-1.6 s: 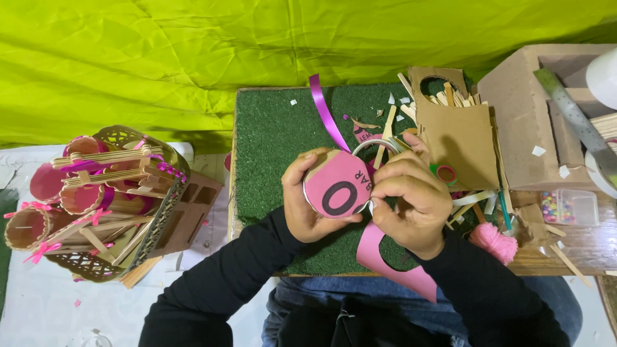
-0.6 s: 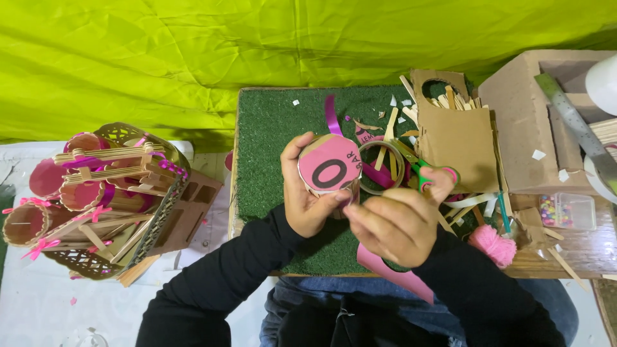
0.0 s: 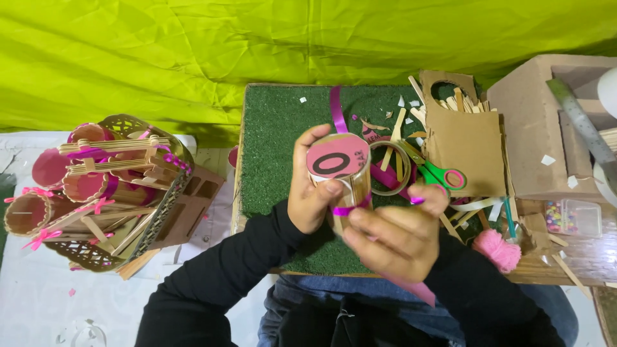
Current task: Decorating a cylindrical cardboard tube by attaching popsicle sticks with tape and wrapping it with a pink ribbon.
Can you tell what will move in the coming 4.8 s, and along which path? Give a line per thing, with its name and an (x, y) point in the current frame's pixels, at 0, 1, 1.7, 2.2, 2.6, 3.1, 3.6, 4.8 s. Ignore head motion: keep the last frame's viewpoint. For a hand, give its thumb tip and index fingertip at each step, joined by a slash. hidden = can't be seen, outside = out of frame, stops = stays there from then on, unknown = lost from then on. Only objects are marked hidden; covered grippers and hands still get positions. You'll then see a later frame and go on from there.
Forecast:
tube covered in popsicle sticks with pink ribbon band: (344, 185) (351, 219) (349, 217) (351, 218) (350, 219) (349, 211) (352, 204) (345, 200)
left hand: (340, 185)/(325, 126) (362, 169)/(370, 182) (360, 168)/(370, 175) (361, 171)/(368, 171) (363, 174)/(365, 168) (356, 154)/(359, 151) (360, 165)/(346, 134) (368, 240)/(309, 164)
right hand: (345, 224)/(343, 232) (390, 181)/(383, 176) (386, 179)/(379, 172) (388, 181)/(379, 175) (389, 185)/(384, 180) (382, 165)/(388, 166) (379, 169)/(382, 170) (375, 213)/(382, 221)

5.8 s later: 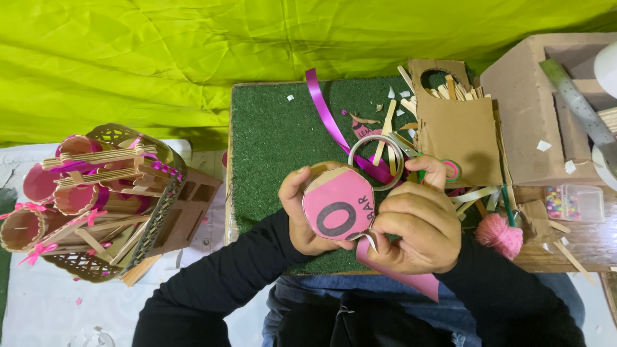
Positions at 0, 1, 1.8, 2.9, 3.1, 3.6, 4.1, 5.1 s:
tube covered in popsicle sticks with pink ribbon band: (338, 203) (345, 193) (352, 203) (345, 189) (340, 191) (340, 193) (334, 184) (349, 192)
left hand: (349, 246)/(300, 168) (348, 217)/(318, 143) (350, 208)/(331, 138) (358, 218)/(310, 141) (361, 228)/(301, 154) (360, 232)/(299, 158) (356, 222)/(294, 148) (348, 209)/(318, 135)
right hand: (371, 217)/(376, 232) (369, 208)/(371, 207) (371, 199)/(377, 209) (373, 204)/(377, 204) (372, 212)/(377, 209) (372, 212)/(378, 214) (362, 217)/(364, 219) (375, 192)/(378, 194)

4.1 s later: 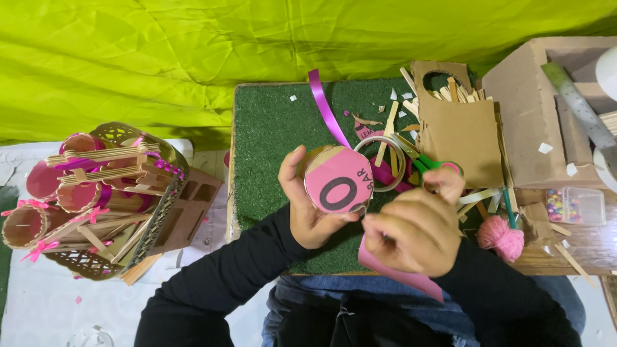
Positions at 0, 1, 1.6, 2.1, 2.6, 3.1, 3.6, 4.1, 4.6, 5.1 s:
tube covered in popsicle sticks with pink ribbon band: (338, 182) (353, 190) (350, 187) (355, 192) (356, 195) (353, 195) (352, 197) (352, 209) (344, 228) (347, 227)
left hand: (360, 221)/(299, 147) (351, 208)/(322, 134) (367, 224)/(316, 143) (355, 219)/(326, 140) (354, 220)/(330, 140) (351, 209)/(326, 137) (351, 203)/(328, 137) (352, 193)/(338, 134) (351, 170)/(376, 159) (357, 171)/(372, 160)
right hand: (366, 215)/(367, 218) (379, 190)/(382, 193) (376, 195)/(387, 210) (381, 200)/(388, 212) (380, 203)/(387, 211) (369, 197)/(378, 197) (370, 193)/(377, 191) (379, 185)/(385, 196) (376, 182)/(377, 179) (377, 171)/(378, 168)

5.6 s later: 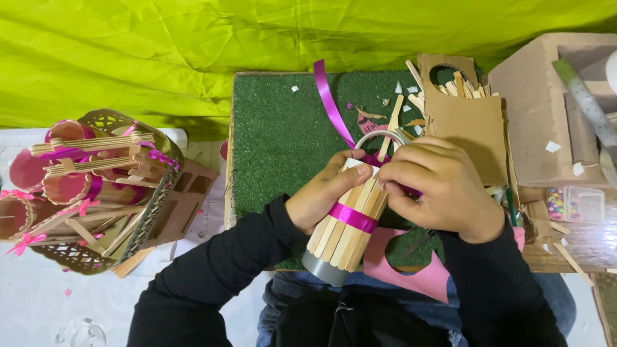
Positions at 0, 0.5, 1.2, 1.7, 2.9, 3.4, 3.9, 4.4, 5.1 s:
tube covered in popsicle sticks with pink ribbon band: (348, 221) (347, 224) (347, 222) (348, 220) (354, 190) (345, 182) (343, 184) (348, 222) (350, 221)
left hand: (366, 167)/(365, 154) (368, 172)/(364, 157) (371, 171)/(362, 153) (369, 169)/(361, 150) (361, 231)/(321, 137) (357, 211)/(304, 133) (347, 197)/(302, 129) (343, 174)/(358, 141) (360, 168)/(366, 164)
right hand: (384, 173)/(381, 176) (386, 179)/(382, 186) (385, 178)/(389, 186) (389, 180)/(395, 188) (378, 209)/(393, 202) (365, 204)/(378, 203) (365, 239)/(373, 230) (383, 195)/(408, 210) (387, 179)/(389, 163)

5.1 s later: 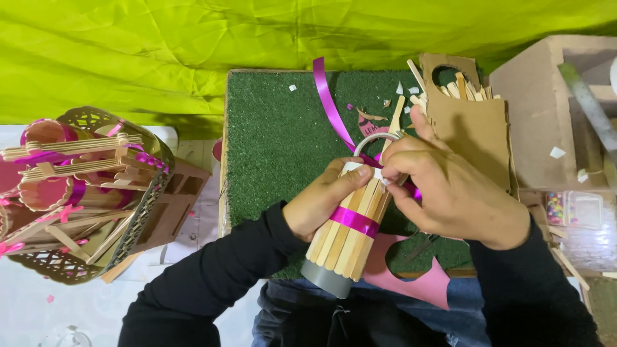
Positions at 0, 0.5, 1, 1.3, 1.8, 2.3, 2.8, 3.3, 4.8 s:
tube covered in popsicle sticks with pink ribbon band: (350, 227) (348, 222) (349, 220) (351, 220) (357, 208) (358, 211) (347, 182) (344, 186) (355, 200)
left hand: (360, 172)/(366, 166) (360, 171)/(360, 156) (358, 169)/(356, 154) (356, 165)/(353, 145) (368, 189)/(346, 128) (361, 194)/(347, 130) (351, 219)/(308, 137) (363, 225)/(302, 150) (355, 208)/(331, 132)
right hand: (388, 184)/(392, 169) (386, 176)/(387, 167) (392, 174)/(378, 165) (392, 171)/(402, 164) (400, 184)/(401, 181) (394, 196)/(404, 193) (381, 211)/(390, 205) (380, 218)/(387, 211) (386, 209)/(396, 214)

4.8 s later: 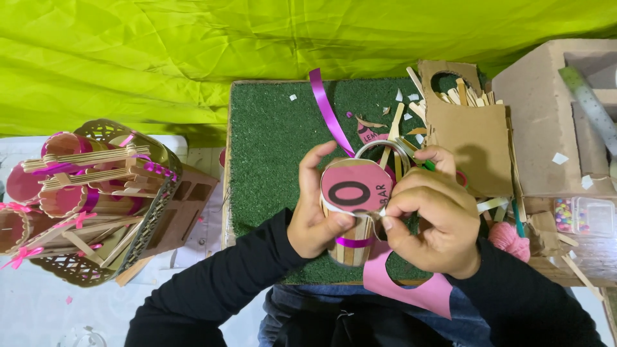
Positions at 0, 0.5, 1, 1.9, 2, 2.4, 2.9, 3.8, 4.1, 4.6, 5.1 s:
tube covered in popsicle sticks with pink ribbon band: (354, 209) (344, 237) (343, 239) (315, 144) (313, 145) (306, 151) (296, 152) (309, 155) (313, 159) stops
left hand: (353, 217)/(331, 142) (346, 175)/(376, 184) (354, 190)/(379, 187) (335, 176)/(317, 132) (335, 178)/(314, 136) (334, 179)/(295, 134) (338, 197)/(298, 146) (325, 187)/(321, 136) (339, 200)/(312, 136) stops
right hand: (384, 218)/(394, 223) (385, 213)/(361, 131) (404, 244)/(356, 180) (362, 195)/(360, 142) (358, 201)/(356, 147) (324, 221)/(357, 156) (379, 222)/(366, 149) (377, 209)/(404, 215) (373, 222)/(400, 235) (372, 214)/(396, 227) (370, 215)/(393, 229)

